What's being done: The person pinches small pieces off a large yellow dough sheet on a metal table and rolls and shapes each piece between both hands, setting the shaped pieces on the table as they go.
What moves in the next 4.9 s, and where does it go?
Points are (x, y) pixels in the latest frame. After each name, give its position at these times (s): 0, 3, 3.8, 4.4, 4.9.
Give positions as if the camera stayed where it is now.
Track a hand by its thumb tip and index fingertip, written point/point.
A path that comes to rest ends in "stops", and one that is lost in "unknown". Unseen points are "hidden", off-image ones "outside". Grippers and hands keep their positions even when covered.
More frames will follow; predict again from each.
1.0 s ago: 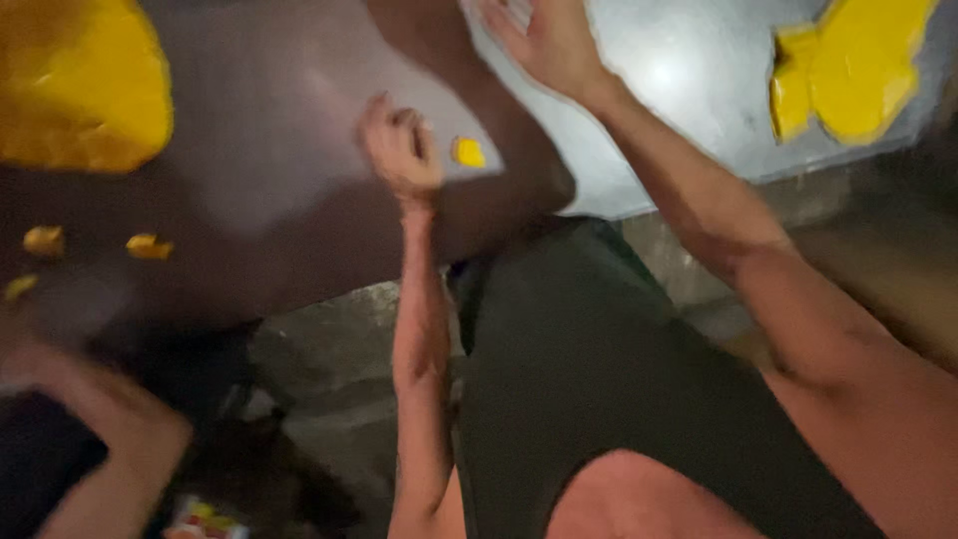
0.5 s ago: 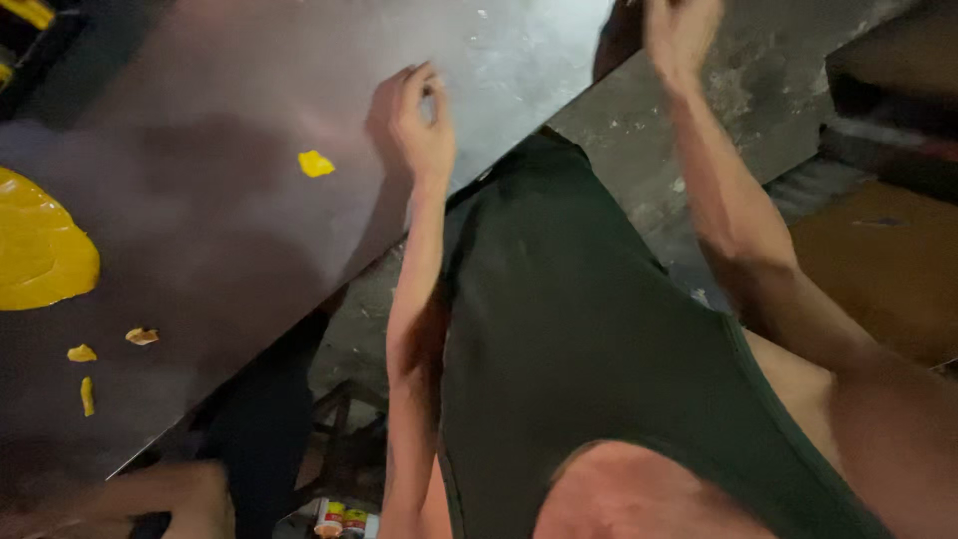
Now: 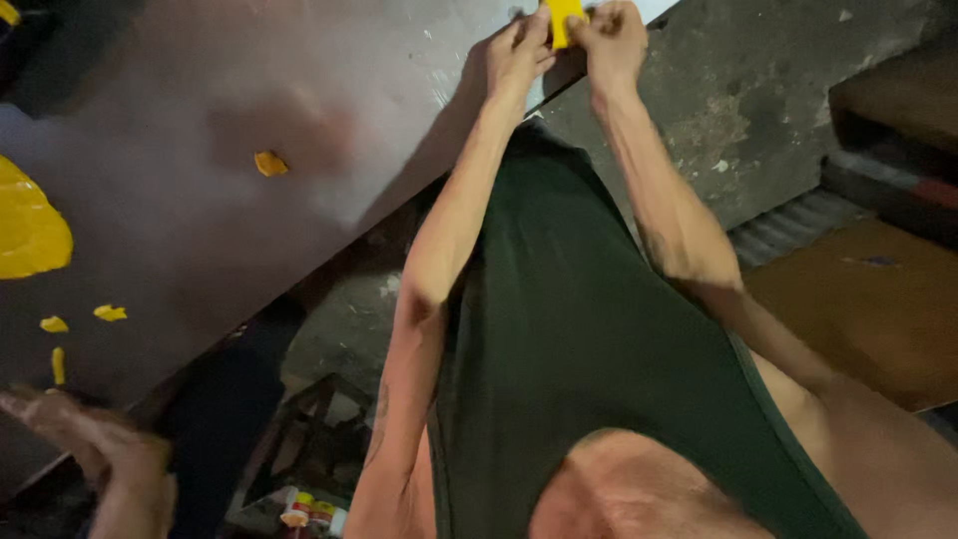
yellow dough piece: (564, 21) (367, 68) (338, 43) (399, 125) (407, 114)
left hand: outside (386, 154)/(375, 140) (347, 140)/(338, 126) (408, 148)/(382, 125) (428, 121)/(410, 105)
right hand: outside (328, 31)/outside (292, 0)/outside (475, 101)/(467, 67) unknown

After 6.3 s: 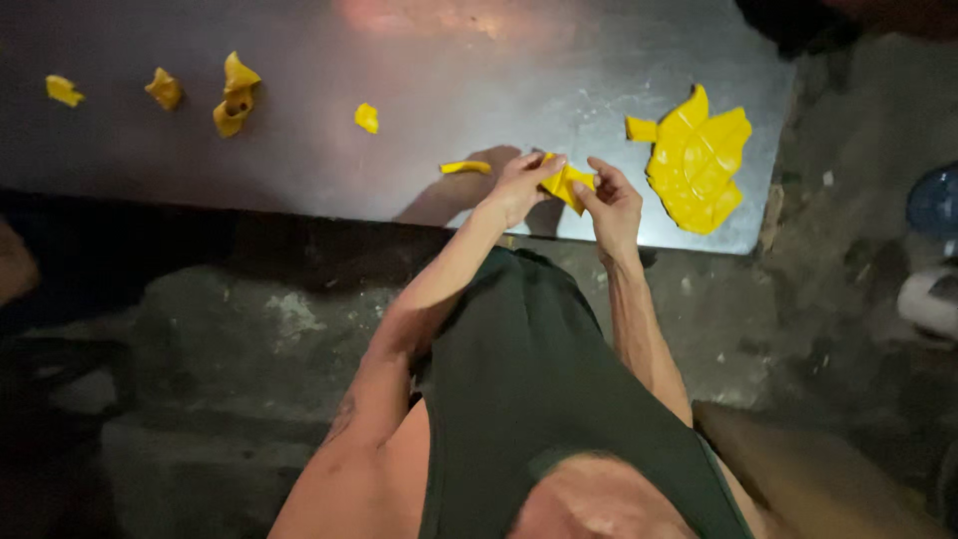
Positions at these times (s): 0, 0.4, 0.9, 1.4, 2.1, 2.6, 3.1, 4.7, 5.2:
yellow dough piece: (561, 180) (451, 126) (490, 144) (528, 139) (573, 185) hidden hidden hidden hidden
yellow dough piece: (581, 186) (586, 71) (542, 67) (542, 67) hidden hidden hidden hidden hidden
left hand: (557, 156)/(563, 159) (456, 111)/(456, 105) (481, 109)/(478, 139) (506, 89)/(511, 127) unknown
right hand: (578, 187)/(588, 165) (582, 113)/(585, 92) (501, 131)/(500, 130) (544, 118)/(529, 141) (559, 215)/(567, 187) unknown

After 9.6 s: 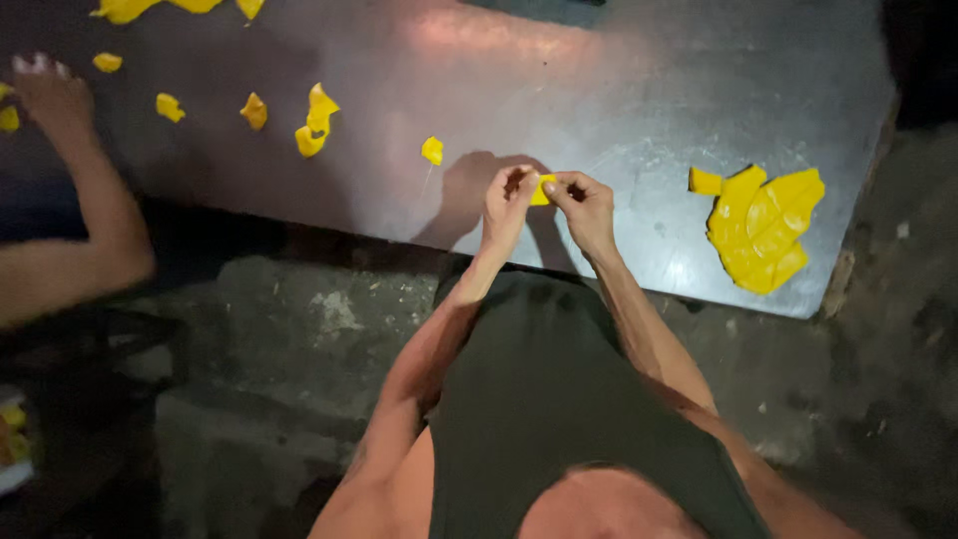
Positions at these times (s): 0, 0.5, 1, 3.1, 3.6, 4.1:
yellow dough piece: (543, 189) (548, 206) (539, 125) (503, 185) (513, 199) (521, 182)
left hand: (528, 172)/(533, 176) (527, 152)/(532, 188) (450, 145)/(483, 139) (446, 215)/(445, 195) (455, 207)/(459, 195) (524, 188)/(530, 174)
right hand: (549, 186)/(547, 180) (566, 171)/(550, 197) (520, 183)/(542, 158) (517, 152)/(539, 126) (526, 204)/(538, 196) (624, 174)/(628, 173)

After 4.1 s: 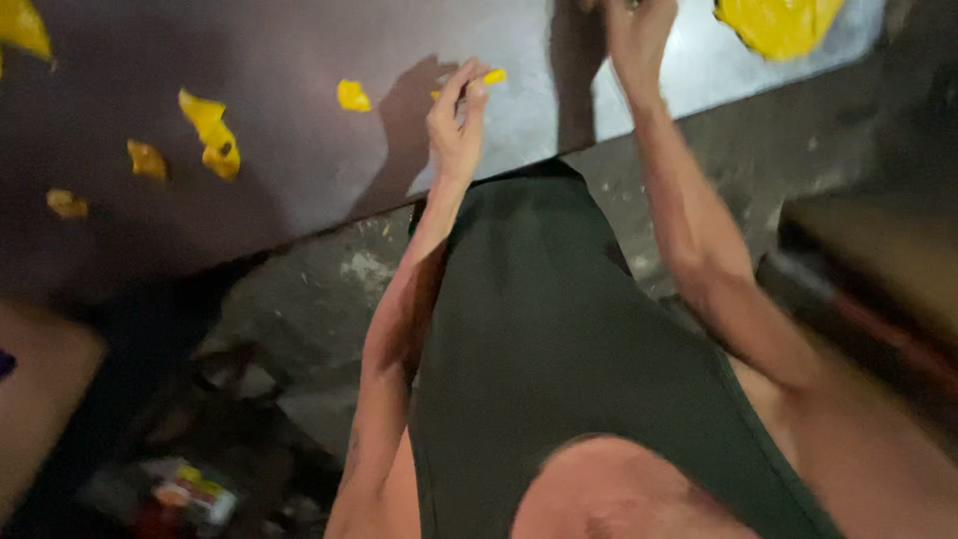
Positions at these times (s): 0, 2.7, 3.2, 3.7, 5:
yellow dough piece: hidden hidden (579, 95) (477, 84) hidden
ragged yellow dough scrap: (207, 121) hidden hidden hidden (511, 77)
left hand: (483, 85)/(480, 62) (494, 114)/(498, 98) (457, 110)/(449, 88) (218, 96)/(211, 99) unknown
right hand: outside (516, 12)/outside (575, 104)/(575, 75) (480, 103)/(477, 66) (531, 40)/(516, 67)

